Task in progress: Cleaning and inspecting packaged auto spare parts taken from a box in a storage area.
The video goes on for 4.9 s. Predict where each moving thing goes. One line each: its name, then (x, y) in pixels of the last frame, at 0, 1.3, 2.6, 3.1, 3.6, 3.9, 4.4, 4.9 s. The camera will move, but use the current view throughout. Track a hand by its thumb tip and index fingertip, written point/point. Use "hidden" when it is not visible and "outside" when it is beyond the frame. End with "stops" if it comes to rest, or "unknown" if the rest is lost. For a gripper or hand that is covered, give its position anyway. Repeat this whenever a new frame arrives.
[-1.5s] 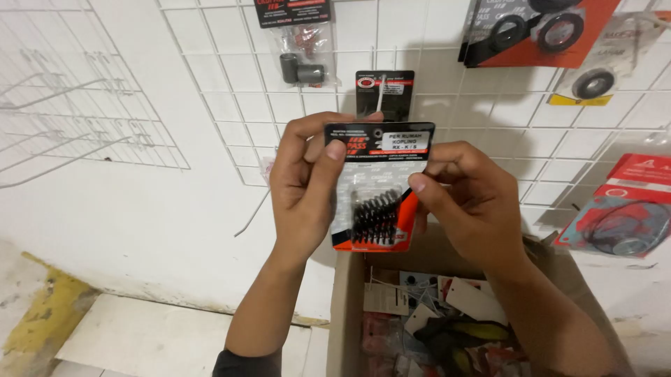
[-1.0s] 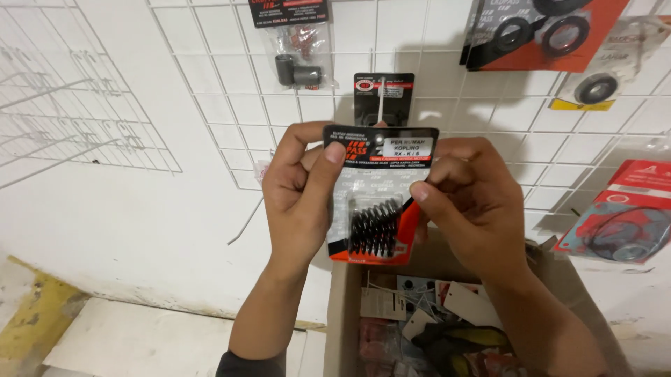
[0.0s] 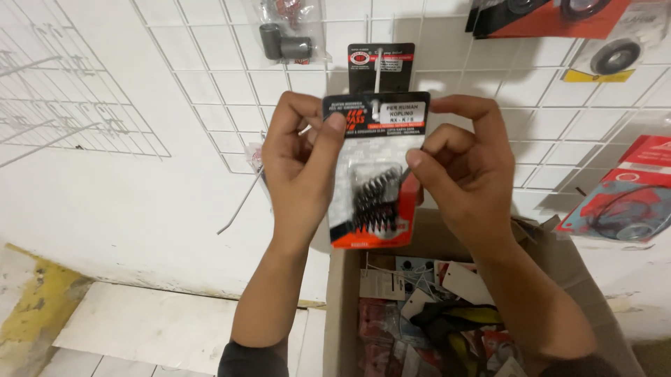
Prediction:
black and orange pack of clutch springs: (374, 171) (368, 98) (382, 104) stops
grey and yellow cleaning cloth: (453, 327) (453, 327) (470, 327) (485, 289) (582, 212) (604, 208) (575, 225) (592, 207)
clear packet of small round parts with red header: hidden hidden hidden hidden (522, 220) (515, 216) (505, 200) (486, 222)
left hand: (339, 122)/(329, 123) (341, 81)/(336, 63) (414, 317)/(409, 311) (419, 287)/(419, 290) (492, 221)/(538, 222) (531, 207)/(526, 162) (462, 176)/(524, 170) (481, 195)/(496, 198)
right hand: (414, 160)/(438, 104) (393, 94)/(401, 82) (469, 314)/(447, 294) (472, 276)/(461, 252) (546, 224)/(547, 203) (544, 227)/(573, 197) (494, 258)/(480, 250) (553, 252)/(531, 223)

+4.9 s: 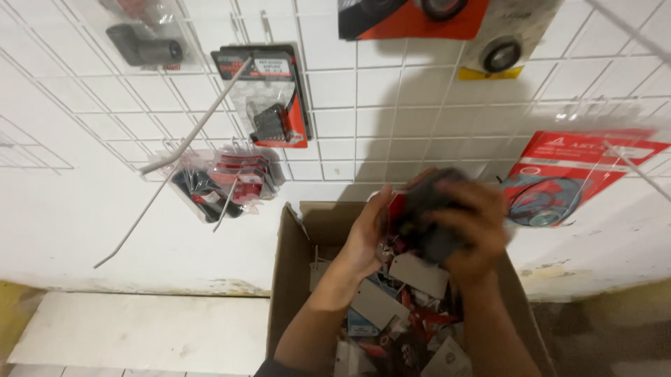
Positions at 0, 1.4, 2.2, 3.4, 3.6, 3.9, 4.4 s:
grey and yellow cleaning cloth: (435, 215) (434, 222) (466, 210) (457, 221) (437, 224) (434, 230) (454, 215)
clear packet of small round parts with red header: (396, 214) hidden (406, 228) (406, 229) (403, 228) (399, 227) (392, 224)
left hand: (385, 188)/(409, 187) (382, 187)/(413, 191) (395, 196)/(416, 192) (399, 191)/(417, 197) (399, 199)/(433, 206) (386, 201)/(409, 199) (380, 188)/(407, 195)
right hand: (437, 248)/(424, 217) (428, 224)/(411, 223) (458, 207)/(444, 208) (454, 222)/(437, 224) (438, 222)/(424, 228) (417, 243)/(402, 245) (446, 220)/(426, 222)

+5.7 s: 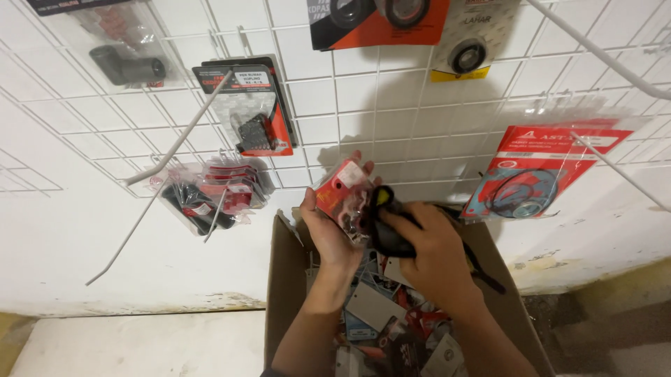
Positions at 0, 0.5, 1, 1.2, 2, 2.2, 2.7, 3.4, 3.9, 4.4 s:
grey and yellow cleaning cloth: (392, 224) (388, 230) (393, 236) (388, 260) (404, 223) (391, 233) (389, 235) (400, 224) (439, 220) (427, 222)
clear packet of small round parts with red header: (348, 199) (349, 201) (348, 205) (352, 205) (383, 206) (366, 194) (371, 189) (369, 216) (388, 219) (356, 208)
left hand: (306, 189)/(348, 159) (315, 196)/(352, 163) (303, 206)/(343, 167) (311, 204)/(346, 168) (377, 239)/(384, 187) (355, 223)/(365, 181) (355, 213)/(373, 175) (355, 194)/(384, 181) (423, 240)/(409, 188) (377, 236)/(373, 184)
right hand: (416, 245)/(380, 217) (401, 263)/(385, 219) (412, 257)/(389, 221) (401, 281)/(379, 249) (408, 235)/(400, 203) (402, 248)/(389, 221) (394, 252)/(384, 227) (410, 221)/(394, 208) (450, 193)/(457, 184) (458, 194)/(465, 184)

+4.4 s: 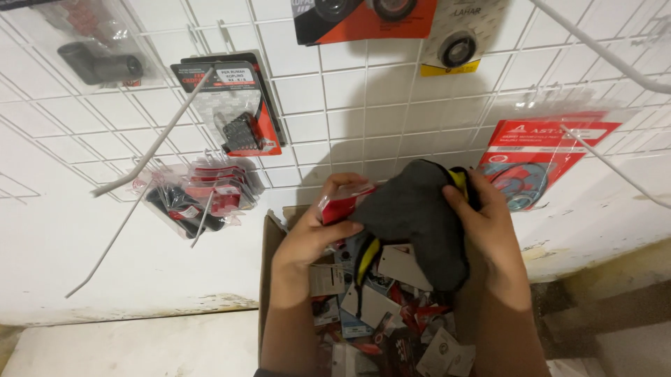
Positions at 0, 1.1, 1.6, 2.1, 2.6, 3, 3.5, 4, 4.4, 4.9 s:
grey and yellow cleaning cloth: (417, 218) (397, 232) (373, 217) (377, 212) (368, 208) (372, 201) (383, 196) (389, 208) (364, 215) (377, 202)
clear packet of small round parts with red header: (346, 205) (353, 219) (341, 199) (388, 188) (378, 195) (369, 200) (355, 209) (356, 207) (328, 195) (343, 202)
left hand: (367, 233)/(363, 180) (380, 247)/(376, 179) (359, 206)/(362, 160) (329, 184)/(360, 187) (333, 177)/(355, 178) (349, 177)/(346, 174) (346, 185)/(369, 165) (325, 183)/(356, 162) (296, 188)/(328, 155) (312, 191)/(335, 159)
right hand: (448, 189)/(454, 179) (392, 259)/(397, 202) (388, 238)/(381, 210) (379, 229)/(349, 215) (392, 223)/(360, 209) (402, 215)/(366, 205) (410, 221)/(380, 196) (408, 223)/(393, 198) (388, 253)/(367, 219) (400, 232)/(379, 196)

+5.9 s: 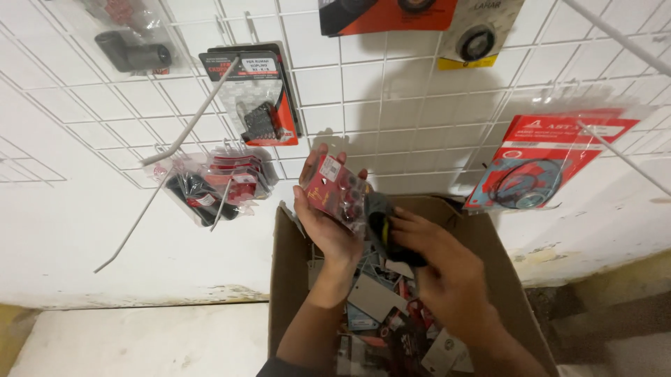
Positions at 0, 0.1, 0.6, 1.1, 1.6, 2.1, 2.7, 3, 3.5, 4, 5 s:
grey and yellow cleaning cloth: (388, 230) (365, 223) (387, 207) (405, 187) (403, 187) (393, 200) (415, 186) (418, 188) (420, 188) (409, 211) (389, 207)
clear packet of small round parts with red header: (338, 193) (344, 189) (372, 204) (383, 208) (390, 221) (390, 217) (390, 211) (382, 209) (389, 215) (364, 204) (342, 182)
left hand: (294, 189)/(316, 152) (313, 190)/(342, 149) (358, 180)/(392, 165) (362, 169)/(383, 169) (375, 174)/(389, 161) (377, 169)/(400, 170) (381, 182)/(393, 164) (383, 189)/(384, 184) (384, 197)/(388, 199) (358, 187)/(364, 180) (315, 171)/(328, 161)
right hand: (419, 270)/(391, 237) (390, 254)/(363, 229) (412, 244)/(392, 211) (424, 210)/(401, 188) (425, 207)/(396, 187) (418, 223)/(385, 201) (438, 207)/(409, 185) (439, 208)/(412, 185) (437, 218)/(416, 183) (433, 234)/(412, 195) (420, 248)/(387, 216)

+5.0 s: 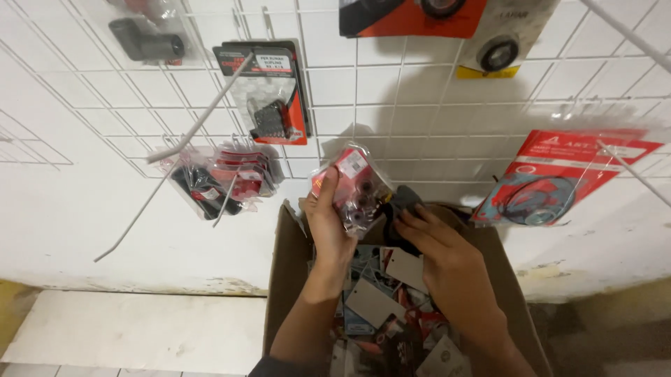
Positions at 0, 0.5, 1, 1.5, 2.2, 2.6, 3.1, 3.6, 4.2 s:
grey and yellow cleaning cloth: (401, 216) (379, 246) (384, 248) (391, 244) (389, 241) (377, 240) (415, 250) (456, 221) (435, 242)
clear packet of small round parts with red header: (354, 188) (359, 194) (358, 202) (361, 204) (358, 202) (368, 200) (386, 209) (400, 215) (393, 210)
left hand: (329, 175)/(342, 166) (324, 190)/(335, 184) (316, 209)/(324, 170) (351, 217)/(347, 179) (345, 217)/(346, 181) (338, 249)/(356, 179) (390, 248)/(409, 172) (390, 205)/(401, 198) (384, 182)/(344, 158)
right hand: (428, 259)/(398, 225) (395, 277)/(368, 250) (402, 282)/(377, 251) (412, 275)/(387, 241) (403, 268)/(383, 232) (398, 275)/(374, 254) (433, 271)/(421, 237) (461, 212)/(468, 190) (420, 234)/(430, 203)

